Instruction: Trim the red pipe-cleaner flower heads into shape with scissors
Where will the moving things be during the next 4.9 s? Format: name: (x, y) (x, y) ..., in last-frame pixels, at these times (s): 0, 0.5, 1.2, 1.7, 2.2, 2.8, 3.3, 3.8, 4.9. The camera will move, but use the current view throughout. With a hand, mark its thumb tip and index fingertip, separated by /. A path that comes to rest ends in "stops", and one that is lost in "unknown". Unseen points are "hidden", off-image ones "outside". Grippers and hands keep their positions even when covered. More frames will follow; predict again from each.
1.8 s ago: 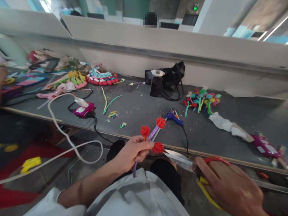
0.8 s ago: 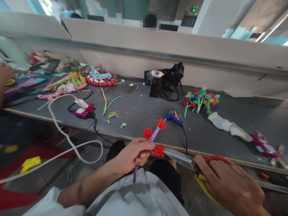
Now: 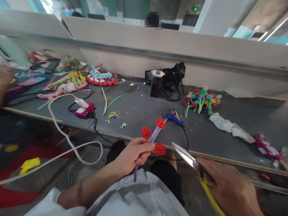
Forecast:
scissors with yellow and red handles: (198, 167) (191, 172) (194, 169) (193, 166) (193, 166) (193, 166) (192, 165) (192, 163) (189, 153)
left hand: (157, 145)/(146, 151) (156, 145)/(148, 152) (156, 146)/(147, 152) (157, 148)/(152, 153) (158, 149)/(153, 155) (159, 150)/(150, 153) (159, 149)/(151, 154) (158, 147)/(152, 155) (157, 142)/(152, 150)
right hand: (202, 170)/(197, 162) (197, 177)/(189, 168) (203, 174)/(195, 163) (202, 172)/(196, 161) (201, 174)/(196, 162) (202, 173)/(196, 161) (201, 172)/(195, 161) (199, 166)/(194, 158) (197, 153)/(192, 149)

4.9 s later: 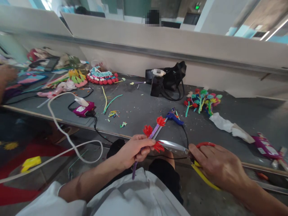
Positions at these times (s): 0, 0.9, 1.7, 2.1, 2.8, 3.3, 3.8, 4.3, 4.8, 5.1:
red pipe-cleaner flower bunch with purple stem: (152, 136) (150, 135) (148, 135) (146, 135) (150, 139) (152, 142) stops
scissors with yellow and red handles: (189, 152) (186, 160) (181, 172) (181, 174) (183, 175) (189, 179) stops
left hand: (157, 142)/(152, 149) (154, 140)/(145, 145) (153, 141)/(147, 146) (151, 145)/(151, 144) (152, 151)/(152, 146) (152, 154)/(151, 149) stops
right hand: (197, 153)/(192, 149) (175, 160)/(175, 160) (173, 176)/(173, 172) (173, 181)/(173, 173) (179, 182)/(179, 175) (183, 182)/(182, 177) (186, 182)/(184, 178) (185, 182)/(184, 176) stops

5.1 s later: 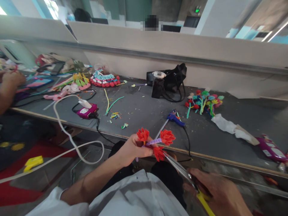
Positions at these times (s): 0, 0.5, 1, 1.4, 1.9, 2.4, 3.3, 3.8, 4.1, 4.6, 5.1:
red pipe-cleaner flower bunch with purple stem: (153, 142) (153, 142) (154, 143) (154, 143) (153, 143) (154, 144) (155, 143) (150, 137) stops
scissors with yellow and red handles: (192, 180) (192, 180) (192, 182) (192, 180) (192, 180) (192, 180) (192, 181) (194, 170) (193, 171) (192, 165) (192, 165)
left hand: (154, 155)/(154, 149) (154, 154)/(154, 148) (155, 155)/(155, 150) (155, 156)/(155, 149) (155, 155)/(153, 150) (155, 155)/(154, 151) (156, 155)/(155, 150) (152, 149)/(153, 145) (152, 142)/(153, 143) (153, 141)/(149, 150) (155, 142)/(149, 150)
right hand: (187, 183)/(188, 178) (187, 183)/(186, 177) (189, 183)/(187, 180) (187, 182)/(187, 181) (187, 184)/(188, 180) (187, 185)/(189, 180) (188, 180)/(189, 182) (197, 174)/(192, 168) (195, 173)/(192, 166) (200, 172)/(193, 160) (199, 172)/(194, 161)

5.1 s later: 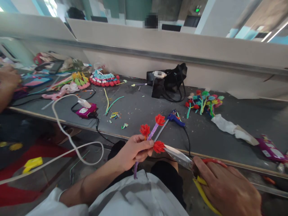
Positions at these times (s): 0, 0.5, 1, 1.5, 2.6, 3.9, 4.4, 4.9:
scissors with yellow and red handles: (193, 166) (193, 166) (193, 165) (193, 165) (198, 167) (197, 134) hidden hidden
left hand: (155, 143)/(150, 151) (156, 143)/(150, 151) (156, 143)/(150, 151) (157, 143)/(150, 151) (154, 143)/(148, 150) (151, 139)/(148, 145) (150, 140)/(148, 142) (154, 140)/(152, 139)
right hand: (200, 173)/(194, 161) (203, 174)/(195, 162) (202, 173)/(196, 161) (201, 173)/(195, 161) (207, 172)/(199, 163) (195, 139)/(199, 136) unknown

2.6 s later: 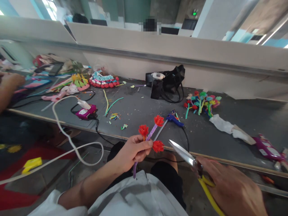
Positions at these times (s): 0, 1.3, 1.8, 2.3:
scissors with yellow and red handles: (197, 166) (196, 134) hidden hidden
left hand: (154, 143)/(148, 150) (150, 139)/(147, 146) (149, 140)/(147, 142) (153, 140)/(151, 139)
right hand: (205, 171)/(197, 162) (193, 139)/(198, 136) unknown

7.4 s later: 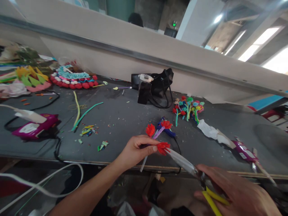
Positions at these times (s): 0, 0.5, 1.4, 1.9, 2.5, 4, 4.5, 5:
red pipe-cleaner flower bunch with purple stem: (156, 136) (156, 136) (156, 135) (156, 135) (156, 135) (153, 134) (148, 132) (147, 129)
scissors with yellow and red handles: (199, 175) (199, 175) (201, 176) (200, 176) (200, 176) (185, 167) (176, 160) (183, 159)
left hand: (159, 149)/(161, 146) (158, 149)/(161, 146) (159, 149)/(160, 145) (160, 149)/(160, 145) (159, 149)/(160, 145) (154, 144)/(156, 142) (148, 140)/(150, 140) (148, 136)/(148, 139)
right hand: (203, 188)/(200, 170) (203, 189)/(200, 172) (204, 188)/(202, 171) (204, 188)/(200, 171) (204, 189)/(200, 172) (191, 169)/(182, 165) (177, 163)/(173, 162) (187, 162)/(182, 155)

